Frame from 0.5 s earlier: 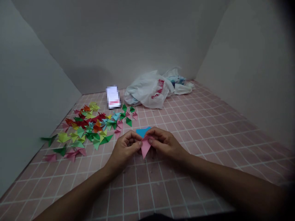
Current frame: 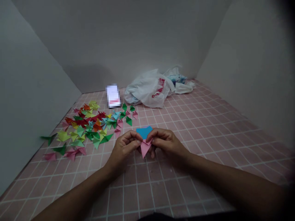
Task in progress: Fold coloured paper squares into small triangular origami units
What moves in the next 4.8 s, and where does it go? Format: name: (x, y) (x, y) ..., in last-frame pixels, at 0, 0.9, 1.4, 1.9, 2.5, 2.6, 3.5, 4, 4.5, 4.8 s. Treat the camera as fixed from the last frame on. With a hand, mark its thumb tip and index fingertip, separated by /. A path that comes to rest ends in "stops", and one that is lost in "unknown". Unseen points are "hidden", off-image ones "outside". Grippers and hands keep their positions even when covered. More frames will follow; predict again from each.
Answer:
pink origami paper: (145, 147) (144, 144) (144, 144) (144, 145) (143, 142) (144, 142) (143, 142) (143, 144) (142, 141) (142, 140)
left hand: (142, 141)/(141, 141) (144, 139)/(141, 136) (144, 139)/(138, 136) (143, 140)/(140, 139) (144, 137)/(143, 139) (144, 138)/(143, 139) (142, 135)/(141, 142) (143, 136)/(142, 142) (140, 134)/(138, 141) (141, 134)/(139, 141)
right hand: (149, 141)/(147, 142) (148, 143)/(147, 139) (148, 139)/(147, 136) (145, 137)/(147, 142) (146, 136)/(149, 141) (146, 136)/(149, 141) (146, 138)/(148, 142) (145, 138)/(148, 143) (145, 139)/(145, 137) (145, 140)/(144, 137)

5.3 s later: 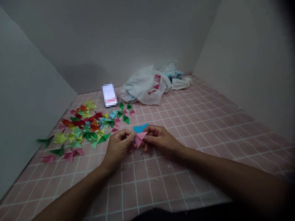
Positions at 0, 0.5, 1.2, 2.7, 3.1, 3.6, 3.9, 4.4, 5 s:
right hand: (141, 138)/(143, 137) (142, 137)/(144, 137) (147, 139)/(144, 142) (141, 133)/(142, 137) (141, 136)/(146, 143) (142, 130)/(147, 139) (142, 134)/(144, 137) (143, 137)/(145, 138) (143, 139)/(144, 141)

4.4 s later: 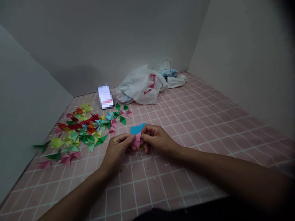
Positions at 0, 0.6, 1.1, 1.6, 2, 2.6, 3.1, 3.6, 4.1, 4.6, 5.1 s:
right hand: (140, 137)/(141, 138) (140, 139)/(141, 141) (140, 140)/(141, 143) (140, 140)/(141, 143) (139, 141)/(140, 144) (137, 136)/(139, 142) (137, 136)/(141, 139) (139, 134)/(143, 137) (138, 137)/(141, 141) stops

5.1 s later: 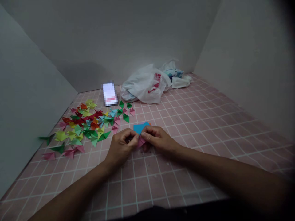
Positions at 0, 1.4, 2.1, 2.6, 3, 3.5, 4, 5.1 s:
pink origami paper: (141, 142) (138, 139) (136, 135) (138, 137) (139, 137) (144, 136) stops
left hand: (138, 136)/(138, 142) (136, 133)/(135, 140) (136, 129)/(132, 139) (139, 131)/(136, 140) (139, 132)/(137, 140) (144, 139)/(142, 136) (139, 141)/(141, 143) (138, 143)/(141, 147)
right hand: (140, 135)/(143, 140) (140, 134)/(145, 139) (145, 124)/(150, 134) (137, 141)/(140, 143) (138, 141)/(140, 142) (145, 139)/(146, 142) (146, 141)/(148, 144) (149, 137)/(145, 138)

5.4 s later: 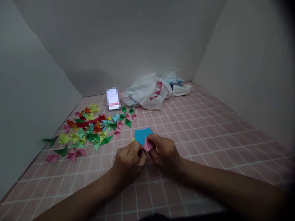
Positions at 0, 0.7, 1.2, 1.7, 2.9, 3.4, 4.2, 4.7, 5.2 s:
pink origami paper: (148, 145) (147, 149) (148, 148) (146, 148) (147, 152) (140, 139) stops
left hand: (140, 149)/(143, 153) (142, 139)/(141, 148) (145, 141)/(142, 147) (143, 139)/(142, 145) (146, 146)/(144, 147) (136, 136)/(137, 141) (138, 138)/(137, 137) (142, 142)/(138, 142) (142, 142)/(136, 135)
right hand: (150, 144)/(148, 147) (146, 148)/(141, 151) (146, 147)/(141, 150) (145, 147)/(140, 148) (140, 149)/(137, 127) (144, 140)/(143, 131) (143, 141)/(142, 144) (144, 141)/(144, 144) (144, 141)/(144, 146)

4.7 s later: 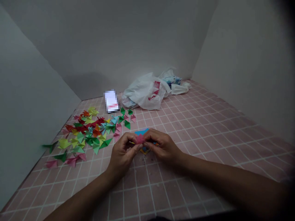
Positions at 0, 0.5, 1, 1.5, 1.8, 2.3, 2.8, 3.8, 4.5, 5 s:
pink origami paper: (140, 140) (139, 141) (142, 143) (143, 143) (142, 146) (142, 147) (143, 150) (142, 147) stops
left hand: (142, 144)/(137, 144) (141, 144)/(136, 137) (141, 144)/(138, 140) (141, 143)/(139, 140) (138, 140)/(139, 139) (140, 142)/(142, 144) (140, 144)/(141, 147) stops

